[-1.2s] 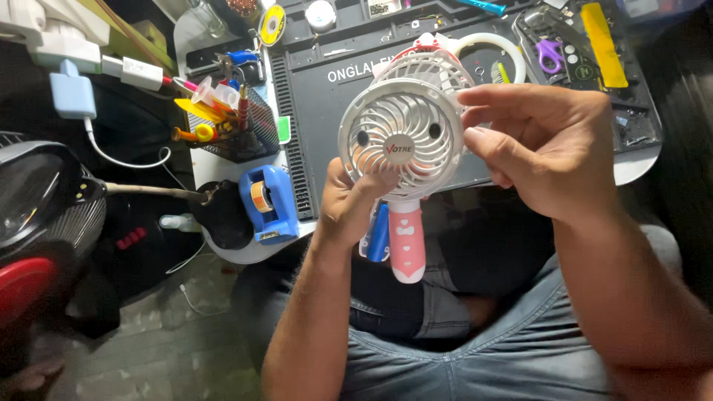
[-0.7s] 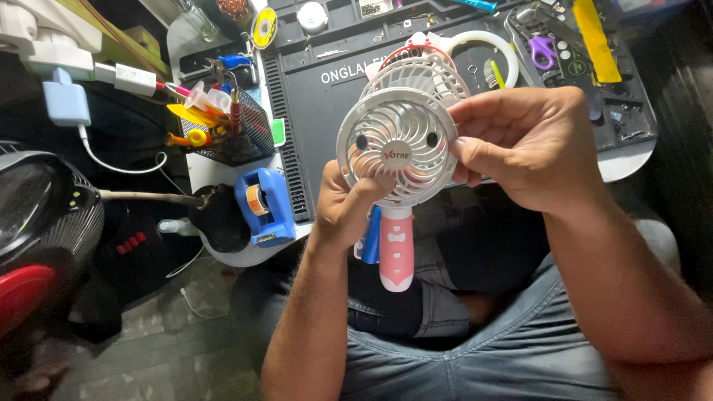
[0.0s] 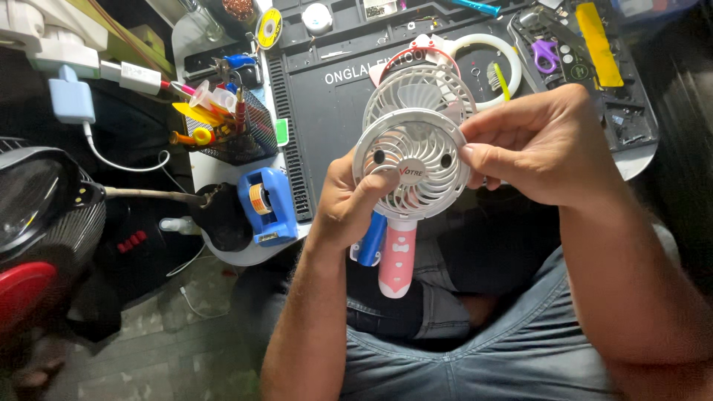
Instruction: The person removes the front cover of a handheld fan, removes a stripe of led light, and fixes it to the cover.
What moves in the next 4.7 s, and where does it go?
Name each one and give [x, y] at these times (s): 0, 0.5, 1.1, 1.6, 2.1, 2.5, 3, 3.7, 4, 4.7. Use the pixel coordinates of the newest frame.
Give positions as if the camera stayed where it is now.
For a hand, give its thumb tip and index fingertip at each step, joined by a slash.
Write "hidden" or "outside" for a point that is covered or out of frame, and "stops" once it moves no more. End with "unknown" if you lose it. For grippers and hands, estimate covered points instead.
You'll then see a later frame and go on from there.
white fan front cover with pink handle: [409, 184] [410, 189] [419, 186] [422, 185] [406, 154] [380, 134] [399, 116] [392, 113] [387, 120] [385, 102]
white fan body with blue battery: [412, 117] [417, 117] [415, 123] [413, 128] [387, 127] [350, 118] [356, 130] [356, 131] [352, 139] [340, 139]
left hand: [388, 172]/[405, 164] [394, 174]/[408, 169] [381, 182]/[415, 153] [398, 200]/[425, 164] [378, 180]/[403, 133] [364, 151]/[370, 126] [340, 154]/[288, 101] [367, 161]/[336, 108] [335, 128]/[378, 122] [317, 130]/[379, 108]
right hand: [461, 149]/[456, 146] [460, 162]/[458, 159] [457, 145]/[450, 128] [454, 139]/[445, 123] [459, 109]/[456, 81] [394, 226]/[388, 145] [410, 206]/[403, 129] [400, 181]/[406, 135] [388, 184]/[396, 139] [390, 171]/[398, 147]

